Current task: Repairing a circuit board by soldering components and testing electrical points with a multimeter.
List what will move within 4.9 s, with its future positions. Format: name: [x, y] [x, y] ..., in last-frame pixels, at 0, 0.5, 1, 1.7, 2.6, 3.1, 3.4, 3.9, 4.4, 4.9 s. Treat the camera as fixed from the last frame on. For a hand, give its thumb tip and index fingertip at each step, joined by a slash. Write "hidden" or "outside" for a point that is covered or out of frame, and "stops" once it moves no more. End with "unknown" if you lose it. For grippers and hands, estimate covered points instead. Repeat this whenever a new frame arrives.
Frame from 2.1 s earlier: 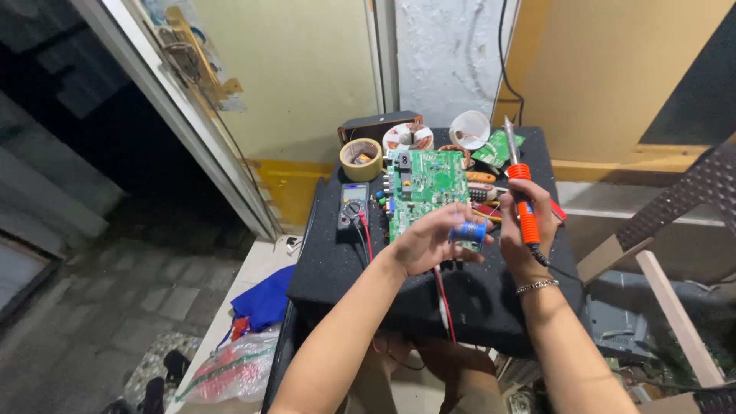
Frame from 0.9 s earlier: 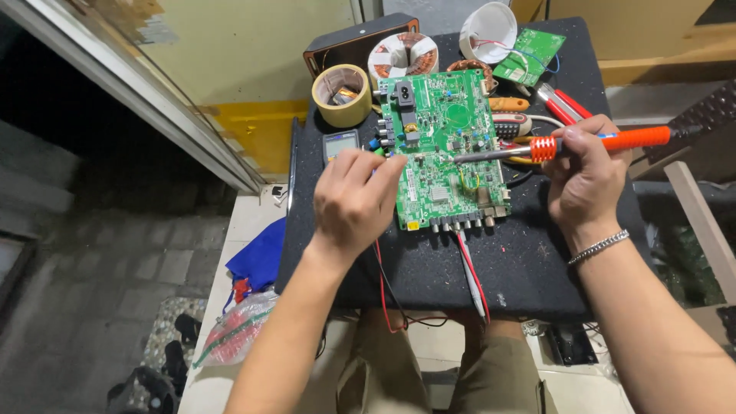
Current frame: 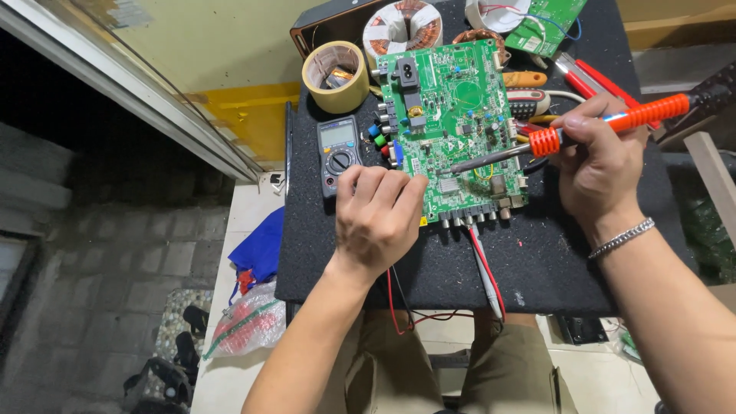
orange soldering iron: [572, 135] [570, 134] [570, 134] [568, 133] [567, 131] [567, 132] [567, 132] [561, 131] [558, 131] [554, 125]
blue solder spool: hidden hidden hidden hidden hidden hidden hidden [315, 198] [320, 217] [324, 231]
left hand: [413, 173]/[419, 182] [413, 174]/[421, 183] [413, 174]/[421, 183] [416, 172]/[422, 182] [412, 176]/[424, 186] [417, 176]/[424, 185] [415, 174]/[424, 187] [328, 163]/[327, 156] [348, 187]/[330, 205] [427, 168]/[428, 151]
right hand: [570, 122]/[570, 130] [567, 122]/[569, 130] [567, 122]/[572, 130] [564, 119]/[570, 130] [563, 116]/[573, 126] [563, 117]/[572, 128] [563, 115]/[574, 126] [560, 113]/[573, 126] [556, 113]/[568, 128] [546, 107]/[545, 116]

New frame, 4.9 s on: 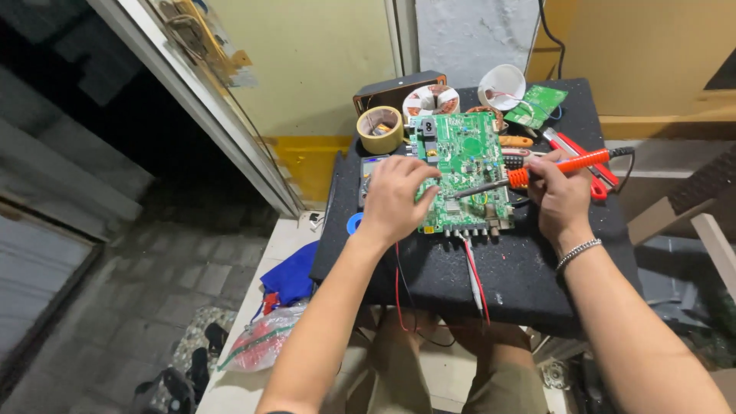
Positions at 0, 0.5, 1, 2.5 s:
orange soldering iron: [537, 173] [540, 173] [548, 171] [684, 120]
left hand: [437, 189]/[439, 176] [436, 189]/[438, 187] [431, 185]/[432, 184] [431, 184]/[434, 191]
right hand: [530, 159]/[531, 166] [537, 161]/[544, 172] [549, 162]/[553, 169] [688, 107]/[698, 100]

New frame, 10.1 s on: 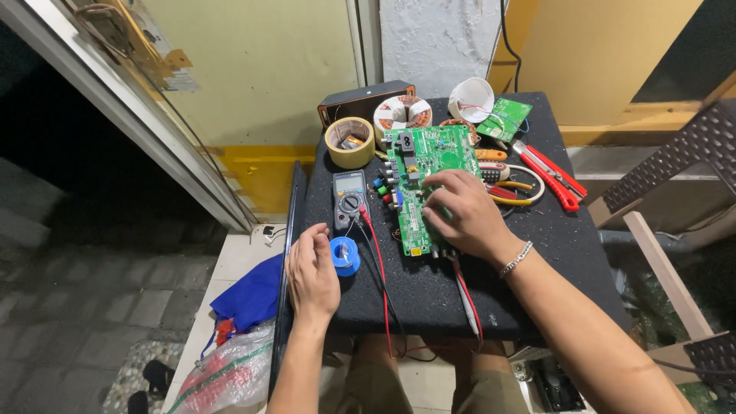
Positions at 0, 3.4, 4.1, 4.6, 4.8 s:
red utility knife: [552, 175] [552, 175] [541, 161] [559, 141] [559, 142]
left hand: [317, 237]/[326, 229] [302, 233]/[312, 227] [366, 255]/[344, 237] [366, 257]/[344, 234] [323, 241]/[321, 226]
right hand: [424, 208]/[432, 208] [491, 183]/[487, 176] [550, 180]/[550, 159] [553, 165]/[566, 154] [554, 162]/[566, 149]

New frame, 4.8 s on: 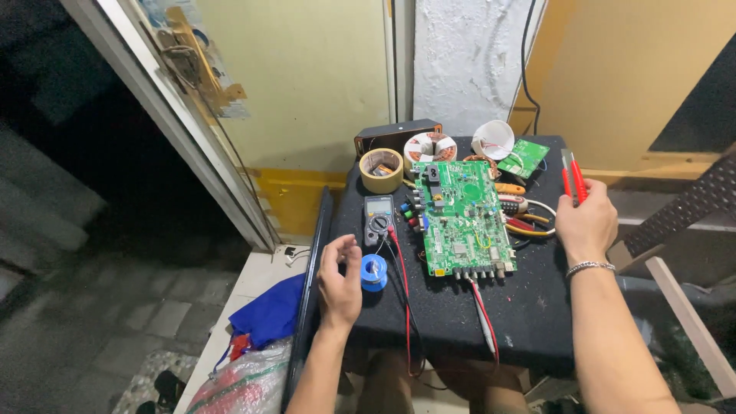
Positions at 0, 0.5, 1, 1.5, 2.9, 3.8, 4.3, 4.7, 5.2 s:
red utility knife: [574, 179] [562, 189] [562, 187] [573, 175] [550, 179] stops
yellow-handled cutting pliers: [528, 225] [528, 225] [528, 225] [528, 225] [528, 225] [542, 205] [540, 181] [524, 167] [534, 171]
left hand: [355, 250]/[352, 238] [394, 159]/[389, 153] [381, 144]/[384, 145] [401, 146]/[405, 146] [386, 137]/[389, 136] [379, 138]/[382, 137] [380, 139]/[382, 138] [378, 137]/[382, 136] [369, 137]/[373, 139]
right hand: [569, 197]/[580, 186] [565, 200]/[572, 195] [568, 200]/[572, 195] [573, 187]/[588, 182] [549, 201]/[550, 198] [571, 189]/[566, 182] [587, 176]/[586, 171] [565, 184]/[555, 162] [565, 177]/[539, 186]

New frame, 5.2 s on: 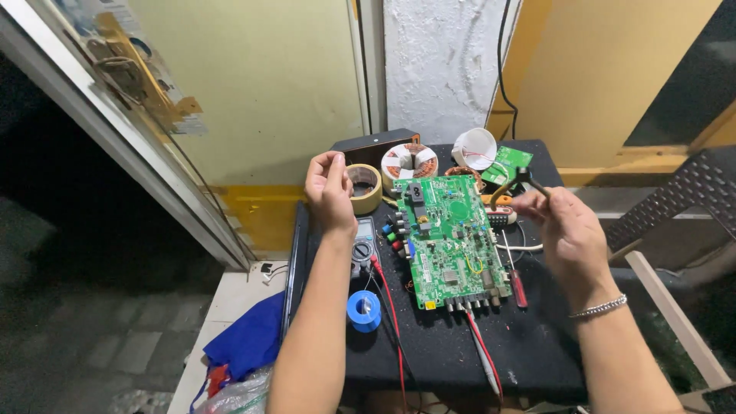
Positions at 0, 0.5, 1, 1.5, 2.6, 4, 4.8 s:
red utility knife: [547, 215] [547, 215] [547, 215] [547, 215] [547, 215] [571, 177] [518, 185]
yellow-handled cutting pliers: [523, 190] [412, 201] [357, 218] [347, 215] [356, 208] [523, 240] [523, 240]
left hand: [337, 157]/[342, 158] [331, 154]/[334, 150] [303, 152]/[306, 149] [312, 152]/[314, 149] [300, 151]/[301, 148] [390, 183]/[391, 188] [413, 186]/[411, 194]
right hand: [556, 193]/[528, 205] [433, 200]/[418, 204] [359, 205]/[351, 213] [347, 202]/[334, 209] [362, 199]/[355, 210] [578, 191]/[580, 187] [508, 193]/[519, 168]

